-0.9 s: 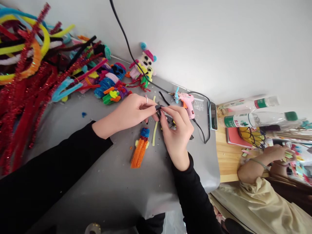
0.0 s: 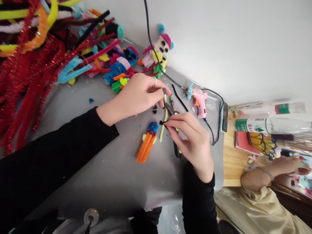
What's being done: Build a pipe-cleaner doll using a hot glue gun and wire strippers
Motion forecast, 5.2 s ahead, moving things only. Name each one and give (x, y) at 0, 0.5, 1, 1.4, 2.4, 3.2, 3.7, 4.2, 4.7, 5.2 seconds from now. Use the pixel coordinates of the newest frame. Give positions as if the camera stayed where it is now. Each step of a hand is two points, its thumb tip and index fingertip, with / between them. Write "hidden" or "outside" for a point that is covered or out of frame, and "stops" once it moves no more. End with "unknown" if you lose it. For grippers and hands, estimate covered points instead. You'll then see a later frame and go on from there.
small black pipe-cleaner piece: (161, 123) (154, 132) stops
left hand: (165, 93)/(169, 99) (163, 99)/(169, 106) stops
right hand: (171, 128)/(163, 128) (164, 136)/(156, 136) (163, 135)/(156, 136) (165, 133)/(158, 133) (163, 135)/(159, 137) (161, 134)/(157, 137) (160, 133)/(157, 137) (161, 134)/(155, 134) (161, 134)/(154, 134) (162, 135)/(157, 138)

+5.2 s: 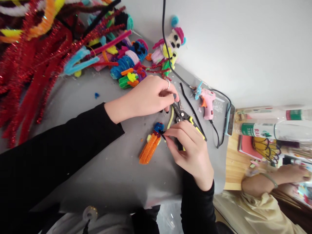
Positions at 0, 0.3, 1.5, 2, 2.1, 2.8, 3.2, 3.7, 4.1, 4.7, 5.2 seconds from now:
left hand: (173, 98)/(178, 105) (171, 103)/(177, 106) (157, 128)/(171, 119) (165, 120)/(174, 116) (169, 113)/(175, 114) (174, 118)/(179, 118) (174, 119)/(177, 119) (176, 118)/(178, 119) (184, 94)/(171, 101) (179, 70)/(179, 76) (173, 76)/(178, 77)
right hand: (169, 135)/(164, 138) (167, 135)/(163, 138) (172, 136)/(170, 139) (180, 130)/(175, 133) (184, 125)/(180, 131) (183, 119)/(179, 131) (183, 118)/(178, 131) (184, 118)/(177, 129) (191, 117)/(184, 122) (171, 113)/(166, 115) (170, 111)/(165, 114)

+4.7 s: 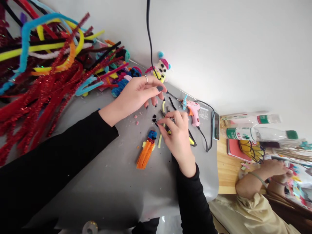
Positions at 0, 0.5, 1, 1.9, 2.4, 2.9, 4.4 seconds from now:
small black pipe-cleaner piece: (154, 120) (154, 120) (162, 122) (160, 124) (160, 124) (161, 126) (158, 135)
left hand: (164, 90)/(165, 93) (161, 94)/(164, 94) (159, 96)/(164, 97) (161, 100)/(166, 103) (159, 100)/(165, 103) (162, 100)/(165, 104) (155, 132)/(163, 130)
right hand: (162, 122)/(157, 124) (161, 121)/(157, 123) (169, 124)/(166, 126) (172, 131)/(165, 129) (169, 126)/(165, 126) (168, 128)/(166, 131) (161, 137)/(164, 144)

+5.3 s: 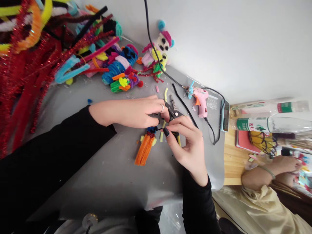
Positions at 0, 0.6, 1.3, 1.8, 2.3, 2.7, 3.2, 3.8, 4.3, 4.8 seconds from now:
orange pipe-cleaner doll with blue head: (146, 145) (146, 145) (146, 145) (146, 145) (146, 145) (146, 145) (146, 145) (149, 149) (155, 149) (156, 149)
small black pipe-cleaner piece: hidden hidden (156, 106) (165, 103) (170, 106) (169, 105) (167, 107) (159, 126) (156, 132) (156, 132)
left hand: (157, 120)/(166, 124) (151, 117)/(164, 124) (156, 106)/(157, 107) (167, 105)/(163, 102) (171, 104)/(166, 95) (172, 104)/(165, 97) (163, 105)/(166, 100) (146, 129)/(150, 130) (148, 130)/(150, 131) (151, 131)/(150, 131)
right hand: (167, 131)/(164, 136) (167, 134)/(157, 137) (182, 124)/(173, 125) (180, 120)/(178, 115) (175, 114)/(171, 114) (174, 115)/(171, 116) (175, 116)/(171, 118) (167, 130)/(164, 134) (164, 136)/(159, 139) (164, 138)/(157, 137)

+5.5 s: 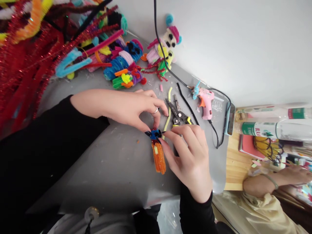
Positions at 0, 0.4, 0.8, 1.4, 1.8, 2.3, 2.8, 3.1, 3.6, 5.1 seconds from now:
orange pipe-cleaner doll with blue head: (158, 151) (158, 151) (158, 151) (156, 148) (153, 148) stops
left hand: (151, 133)/(152, 131) (152, 134)/(152, 131) (150, 131)/(151, 131) (150, 130)/(150, 130) (147, 125)/(154, 129) (152, 118)/(160, 125) (163, 107)/(165, 114) (167, 114)/(170, 119) (179, 126)/(178, 128) (177, 126)/(180, 130)
right hand: (166, 139)/(162, 139) (162, 138)/(157, 138) (167, 138)/(161, 133) (164, 143)/(157, 137) (183, 140)/(176, 132) (190, 126)/(191, 126) (190, 135)/(189, 137) (195, 133)/(184, 134) (185, 131)/(176, 141) (184, 132)/(178, 143)

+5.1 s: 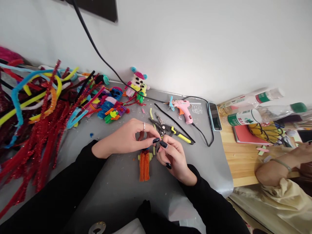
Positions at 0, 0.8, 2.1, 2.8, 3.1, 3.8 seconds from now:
left hand: (155, 139)/(160, 141) (155, 142)/(157, 148) (155, 147)/(155, 149) (154, 151)/(152, 151) (149, 157)/(148, 156) (150, 153)/(149, 152)
right hand: (162, 142)/(162, 152) (157, 147)/(162, 156) (158, 146)/(161, 155) (156, 148)/(163, 155) (151, 152)/(160, 158) (153, 147)/(159, 155)

